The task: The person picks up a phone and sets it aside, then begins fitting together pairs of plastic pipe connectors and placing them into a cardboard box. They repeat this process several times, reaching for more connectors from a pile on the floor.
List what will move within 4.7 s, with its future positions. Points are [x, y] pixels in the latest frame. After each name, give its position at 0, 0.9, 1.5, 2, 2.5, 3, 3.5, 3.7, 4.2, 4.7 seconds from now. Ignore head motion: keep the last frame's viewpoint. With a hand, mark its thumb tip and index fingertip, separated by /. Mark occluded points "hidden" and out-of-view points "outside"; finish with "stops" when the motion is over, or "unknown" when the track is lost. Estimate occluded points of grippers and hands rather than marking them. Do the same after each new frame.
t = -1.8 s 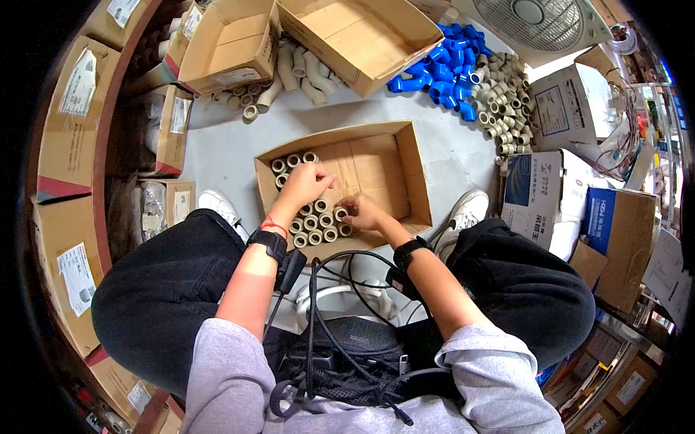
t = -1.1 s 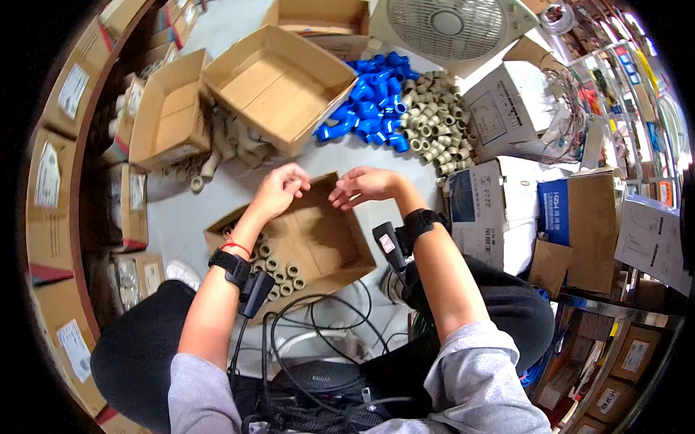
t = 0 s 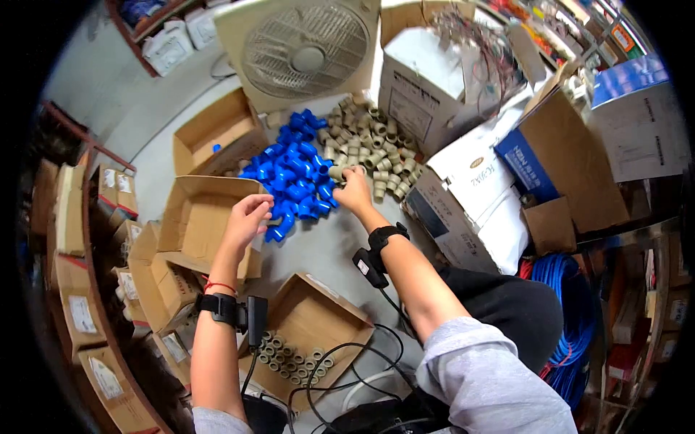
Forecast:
larger beige reducer pipe connector: [338, 174] outside outside outside outside outside outside outside outside outside
right hand: [338, 189]/[338, 176] outside outside outside outside outside outside outside outside outside

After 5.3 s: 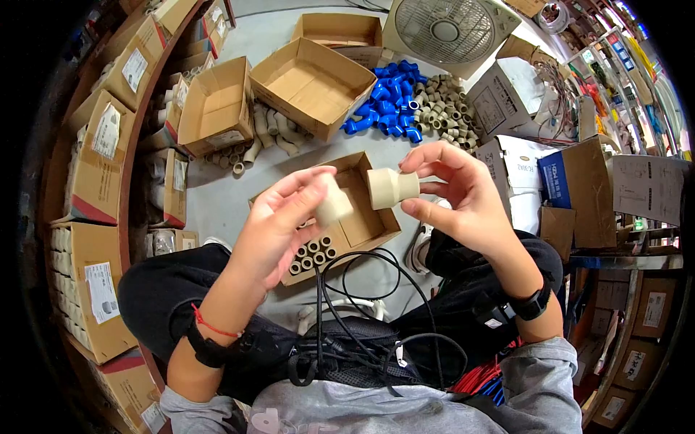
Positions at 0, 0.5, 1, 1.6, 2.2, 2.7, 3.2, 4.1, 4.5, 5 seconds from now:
smaller beige reducer pipe connector: [331, 202] [333, 193] [350, 140] [364, 166] [335, 194] [326, 189] [323, 182] [330, 198] [331, 200] [345, 206]
larger beige reducer pipe connector: [391, 188] [381, 190] [404, 146] [416, 166] [379, 180] [373, 172] [370, 173] [371, 187] [372, 191] [394, 216]
left hand: [324, 187]/[331, 173] [315, 185]/[320, 185] [342, 130]/[331, 131] [373, 196]/[330, 157] [340, 225]/[317, 180] [330, 212]/[320, 172] [320, 196]/[317, 169] [331, 217]/[320, 191] [331, 221]/[321, 195] [341, 232]/[334, 199]
right hand: [405, 207]/[407, 171] [397, 216]/[401, 179] [426, 161]/[421, 135] [437, 138]/[424, 173] [397, 168]/[395, 173] [392, 194]/[390, 150] [390, 192]/[391, 159] [390, 190]/[390, 174] [390, 187]/[391, 183] [399, 170]/[382, 198]

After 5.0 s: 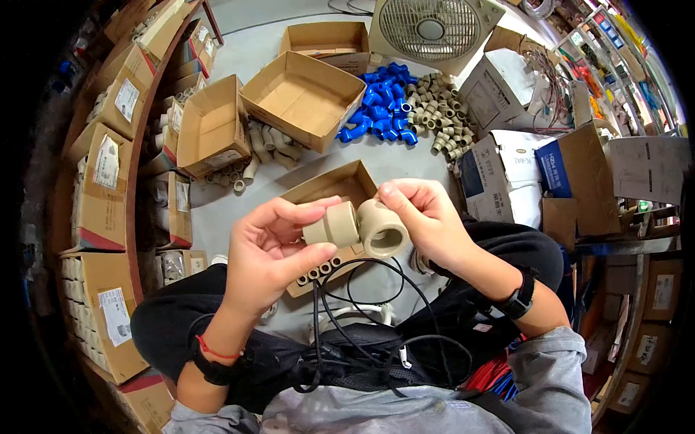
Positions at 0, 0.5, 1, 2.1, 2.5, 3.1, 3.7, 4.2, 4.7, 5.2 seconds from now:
smaller beige reducer pipe connector: [333, 226] [329, 221] [314, 216] [314, 228] [312, 234] [320, 264] [336, 288] [348, 214] [348, 203] [349, 215]
larger beige reducer pipe connector: [382, 230] [365, 200] [356, 206] [361, 220] [360, 227] [368, 262] [374, 312] [362, 260] [360, 241] [357, 241]
left hand: [332, 251]/[322, 220] [326, 236]/[320, 212] [317, 229]/[307, 204] [328, 254]/[323, 203] [325, 259]/[324, 209] [326, 292]/[332, 238] [346, 315]/[343, 204] [364, 294]/[337, 178] [361, 277]/[332, 181] [361, 270]/[337, 203]
right hand: [383, 185]/[370, 213] [390, 177]/[382, 186] [375, 224]/[367, 182] [375, 237]/[373, 202] [375, 251]/[375, 211] [387, 300]/[385, 253] [385, 355]/[321, 263] [355, 309]/[346, 184] [360, 300]/[355, 168] [353, 277]/[347, 184]

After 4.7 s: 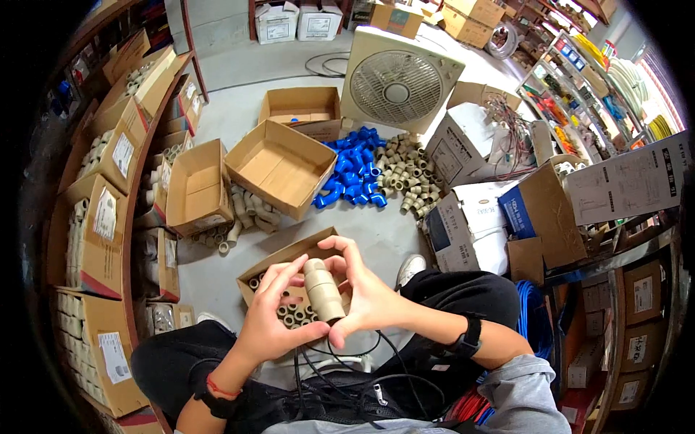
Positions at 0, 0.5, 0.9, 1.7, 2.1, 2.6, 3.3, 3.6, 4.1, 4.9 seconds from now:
smaller beige reducer pipe connector: [317, 276] [320, 284] [304, 280] [303, 277] [301, 279] [304, 279] [308, 277] stops
larger beige reducer pipe connector: [328, 304] [327, 304] [306, 301] [303, 295] [300, 296] [303, 296] stops
left hand: [330, 331]/[305, 257] [331, 326]/[310, 273] [306, 320]/[293, 270] [296, 301]/[294, 291] stops
right hand: [329, 348]/[323, 246] [324, 331]/[318, 257] [314, 324]/[302, 270] [306, 305]/[303, 266] [306, 312]/[302, 268] [307, 311]/[303, 269] [307, 310]/[306, 261] [307, 311]/[309, 255] [308, 310]/[309, 253] [310, 318]/[311, 254]

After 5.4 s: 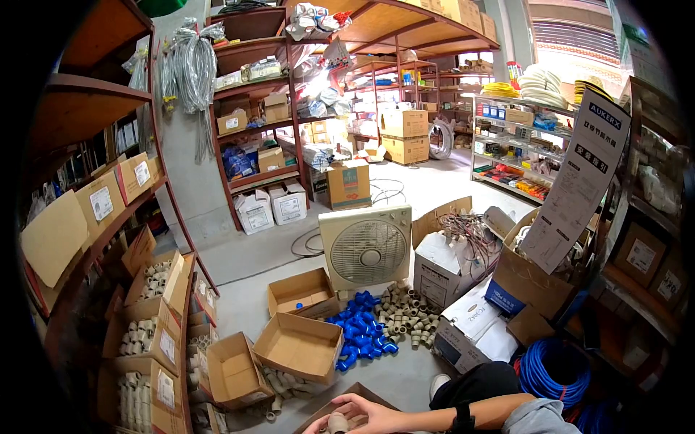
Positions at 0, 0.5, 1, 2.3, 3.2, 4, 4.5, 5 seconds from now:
left hand: outside/[332, 416] outside/[329, 414] outside/[327, 412] outside outside [327, 425]/[325, 419] [307, 420]/[315, 423] [307, 421]/[313, 421]
right hand: outside/[332, 403] outside/[332, 410] outside/[334, 407] outside/[339, 404] outside/[340, 392] [345, 411]/[350, 383] [404, 428]/[409, 426] [414, 421]/[414, 413]

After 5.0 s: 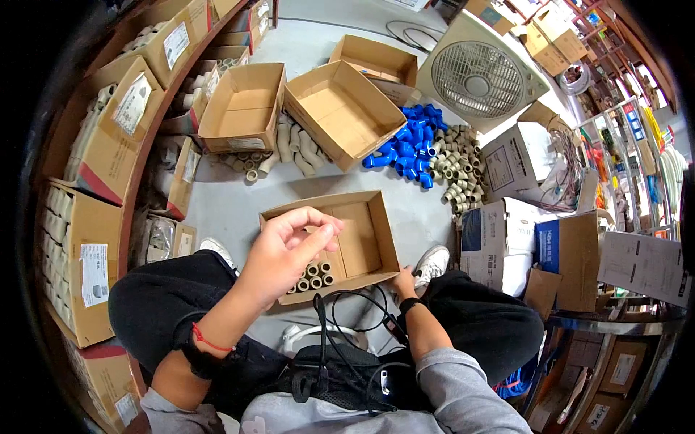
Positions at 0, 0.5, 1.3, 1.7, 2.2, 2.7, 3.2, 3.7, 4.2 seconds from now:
smaller beige reducer pipe connector: hidden hidden [391, 245] [383, 233] [374, 233] [370, 243] [365, 246] [366, 257] [361, 261]
larger beige reducer pipe connector: hidden hidden [421, 236] [478, 221] [433, 235] [424, 242] [419, 246] [416, 259] [402, 266]
left hand: [333, 227]/[338, 229] [326, 218]/[336, 222] [395, 253]/[391, 245] [401, 246]/[386, 230] [397, 250]/[374, 232] [397, 267]/[370, 242] [393, 270]/[379, 236] [390, 282]/[385, 253] [388, 285]/[387, 257]
right hand: [388, 275]/[394, 266] [402, 268]/[404, 263] [398, 268]/[402, 229] [480, 244]/[483, 180] [433, 262]/[440, 210] [425, 269]/[434, 217] [423, 271]/[426, 234] [414, 268]/[438, 268] [415, 264]/[421, 276]

